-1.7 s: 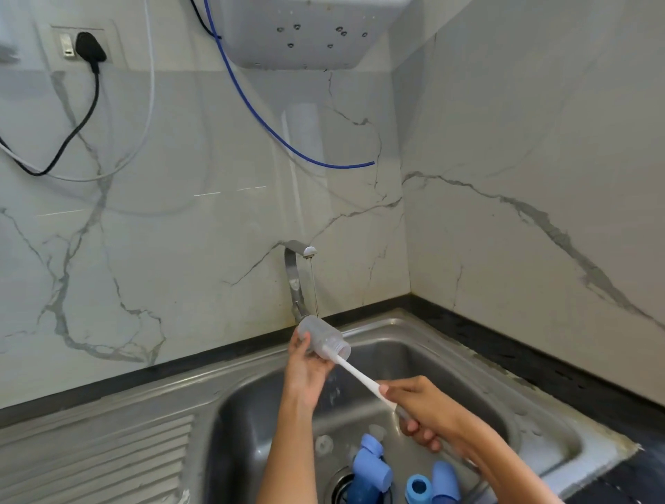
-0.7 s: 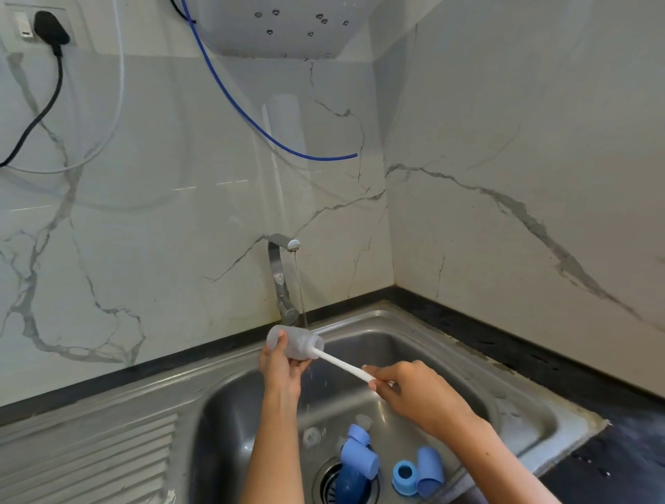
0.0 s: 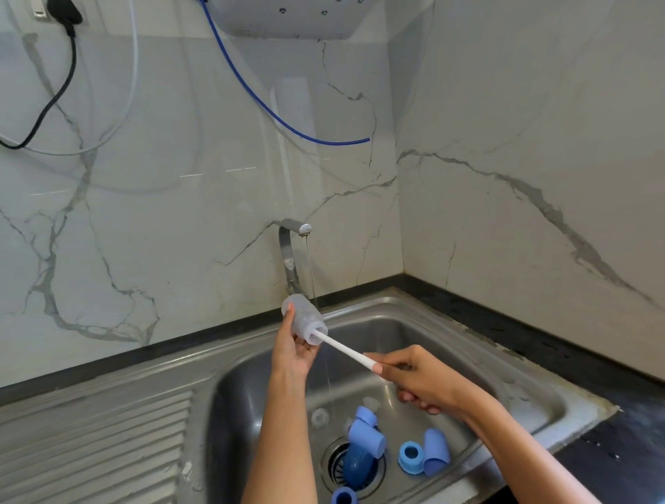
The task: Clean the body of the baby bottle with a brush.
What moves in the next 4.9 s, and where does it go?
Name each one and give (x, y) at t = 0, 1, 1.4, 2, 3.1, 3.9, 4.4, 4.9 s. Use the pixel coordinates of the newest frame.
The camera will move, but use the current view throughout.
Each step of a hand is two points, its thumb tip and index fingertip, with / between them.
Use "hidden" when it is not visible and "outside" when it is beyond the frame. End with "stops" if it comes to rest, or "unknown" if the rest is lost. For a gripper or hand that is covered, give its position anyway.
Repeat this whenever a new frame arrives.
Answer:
clear plastic baby bottle: (304, 318) (310, 335) (302, 334) (297, 327) (303, 321) (289, 329) (297, 322) (303, 323)
white and grey bottle brush: (372, 365) (382, 365) (379, 364) (380, 366) (363, 346) (363, 352) (378, 360) (383, 373)
left hand: (295, 307)/(306, 316) (304, 316)/(303, 331) (300, 317)/(291, 333) (291, 313)/(292, 325) (314, 317)/(296, 320) (295, 318)/(280, 339) (292, 312)/(294, 321) (305, 321)/(290, 323)
right hand: (373, 364)/(359, 353) (375, 355)/(362, 332) (376, 352)/(364, 334) (384, 366)/(371, 360) (367, 344)/(359, 320) (367, 349)/(355, 329) (379, 353)/(368, 337) (383, 361)/(371, 350)

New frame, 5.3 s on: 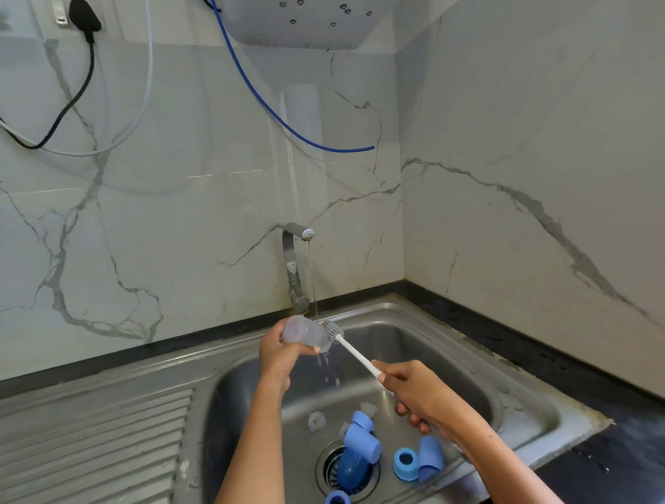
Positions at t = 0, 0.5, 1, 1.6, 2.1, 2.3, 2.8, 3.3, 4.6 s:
clear plastic baby bottle: (306, 335) (308, 343) (315, 330) (260, 377) (280, 390) (266, 378) (50, 427) outside outside
white and grey bottle brush: (380, 376) (381, 372) (386, 366) (317, 397) (323, 412) (318, 408) (202, 422) (203, 431) (194, 442)
left hand: (320, 352)/(303, 322) (316, 368)/(315, 331) (321, 346)/(309, 315) (271, 382)/(243, 365) (292, 399)/(268, 370) (280, 383)/(257, 356) (44, 434)/(16, 402) outside outside
right hand: (385, 368)/(374, 353) (384, 368)/(373, 354) (392, 363)/(382, 349) (328, 398)/(310, 381) (333, 412)/(314, 402) (325, 413)/(310, 398) (205, 426)/(195, 429) (202, 439)/(198, 432) (195, 443)/(182, 447)

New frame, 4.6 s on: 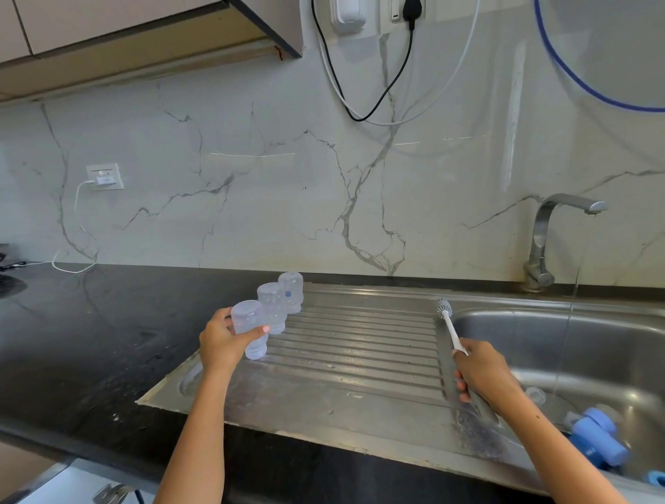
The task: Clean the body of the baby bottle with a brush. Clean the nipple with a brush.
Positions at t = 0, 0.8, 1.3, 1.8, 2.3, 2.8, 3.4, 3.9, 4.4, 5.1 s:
white and grey bottle brush: (461, 353) (462, 354) (462, 353) (522, 348) outside (649, 401) (643, 394) (643, 388) (657, 370) (648, 371)
clear silicone bottle nipple: (535, 396) (535, 396) (535, 396) (535, 396) (535, 396) (540, 378) (546, 355) (534, 336) (550, 338) (572, 323)
left hand: (266, 327)/(240, 311) (270, 323)/(239, 305) (261, 310)/(223, 298) (364, 291)/(353, 279) (538, 356)/(529, 348) (547, 400)/(524, 385) (549, 362)/(545, 357) (541, 323)/(534, 330) (544, 337)/(548, 342) (580, 327)/(579, 326)
right hand: (463, 354)/(450, 353) (462, 354)/(449, 354) (463, 353)/(449, 354) (526, 350)/(516, 357) outside (656, 403)/(643, 400) (654, 399)/(637, 399) (654, 393)/(632, 377) outside/(648, 348) (653, 370)/(634, 346)

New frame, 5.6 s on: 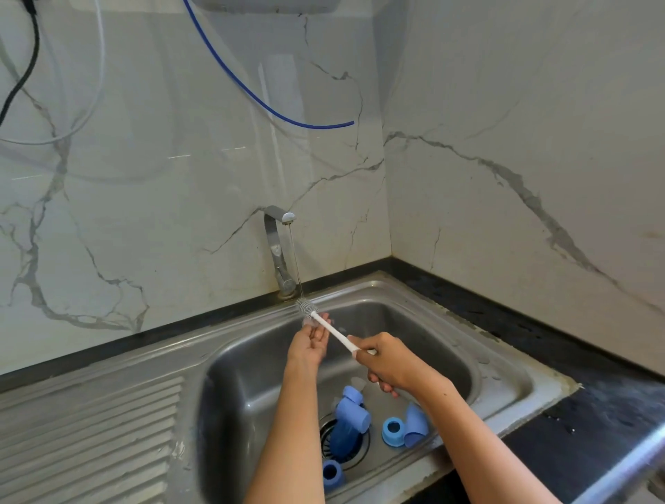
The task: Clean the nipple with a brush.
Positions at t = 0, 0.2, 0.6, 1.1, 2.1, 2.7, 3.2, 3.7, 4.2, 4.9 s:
clear silicone bottle nipple: (310, 323) (295, 330) (312, 318) (304, 321) (298, 321) (305, 324) (303, 324) (296, 320) (290, 323) (298, 320)
left hand: (312, 326)/(318, 322) (293, 333)/(298, 323) (315, 318)/(320, 315) (304, 316)/(309, 315) (305, 322)/(305, 314) (313, 329)/(317, 321) (309, 329)/(318, 323) (304, 322)/(308, 317) (295, 325)/(295, 320) (311, 324)/(306, 315)
right hand: (357, 351)/(347, 334) (363, 358)/(350, 356) (357, 346)/(348, 329) (354, 345)/(345, 328) (349, 351)/(341, 328) (355, 352)/(347, 335) (354, 352)/(345, 332) stops

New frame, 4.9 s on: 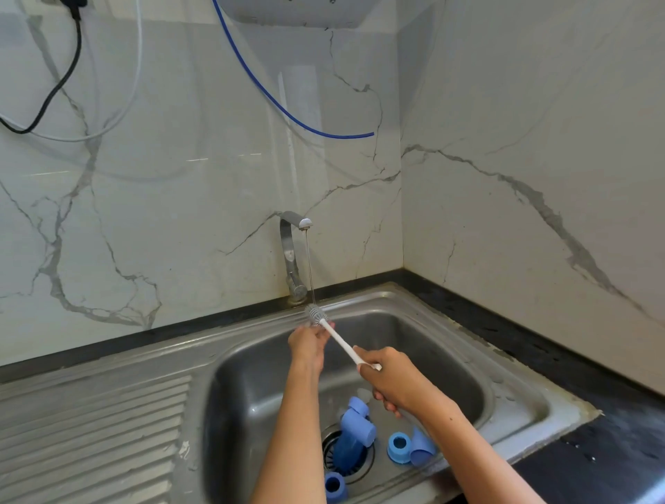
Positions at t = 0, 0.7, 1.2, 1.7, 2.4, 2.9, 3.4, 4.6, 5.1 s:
white and grey bottle brush: (361, 363) (364, 363) (358, 367) (352, 356) (353, 353) (355, 371) (363, 361) (383, 373) (375, 373)
clear silicone bottle nipple: (315, 325) (321, 324) (311, 332) (316, 321) (304, 329) (315, 330) (337, 343) (309, 337) (314, 334)
left hand: (321, 331)/(316, 322) (325, 333)/(322, 322) (308, 327)/(309, 326) (319, 327)/(317, 320) (308, 332)/(308, 328) (306, 321)/(318, 326) (335, 324)/(345, 332) (306, 321)/(313, 322) (311, 319)/(319, 319)
right hand: (361, 363)/(352, 341) (364, 362)/(355, 344) (359, 367)/(348, 347) (354, 354)/(348, 332) (355, 352)/(344, 334) (355, 365)/(345, 344) (366, 358)/(353, 343) (380, 372)/(364, 358) (373, 375)/(358, 361)

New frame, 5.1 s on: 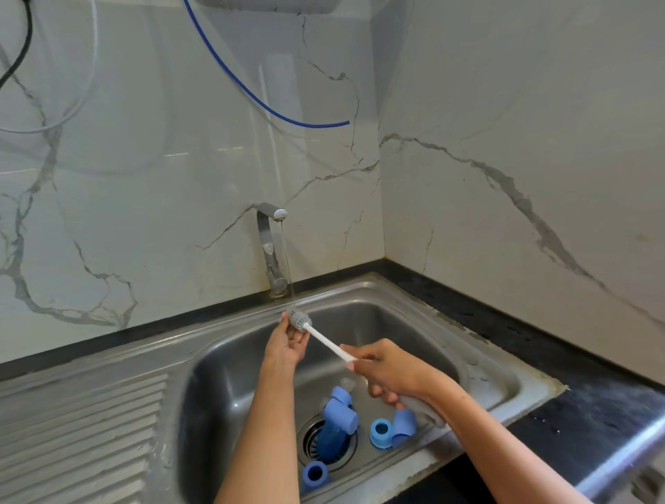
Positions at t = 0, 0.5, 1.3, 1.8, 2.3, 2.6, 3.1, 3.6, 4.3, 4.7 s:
white and grey bottle brush: (352, 361) (351, 363) (386, 348) (341, 359) (277, 390) (279, 398) (195, 394) (176, 411) (175, 406) (184, 403)
clear silicone bottle nipple: (294, 326) (297, 328) (302, 315) (288, 345) (236, 358) (241, 405) (81, 406) outside outside outside
left hand: (291, 311)/(299, 311) (295, 312)/(305, 312) (300, 310)/(305, 306) (299, 335)/(289, 331) (243, 353)/(228, 357) (262, 390)/(245, 388) (99, 393)/(86, 388) outside outside outside
right hand: (350, 363)/(336, 350) (346, 363)/(335, 359) (382, 342)/(373, 329) (340, 359)/(335, 345) (274, 387)/(270, 376) (275, 396)/(271, 387) (194, 391)/(182, 398) (175, 404)/(160, 409) (169, 403)/(168, 381) (179, 401)/(177, 386)

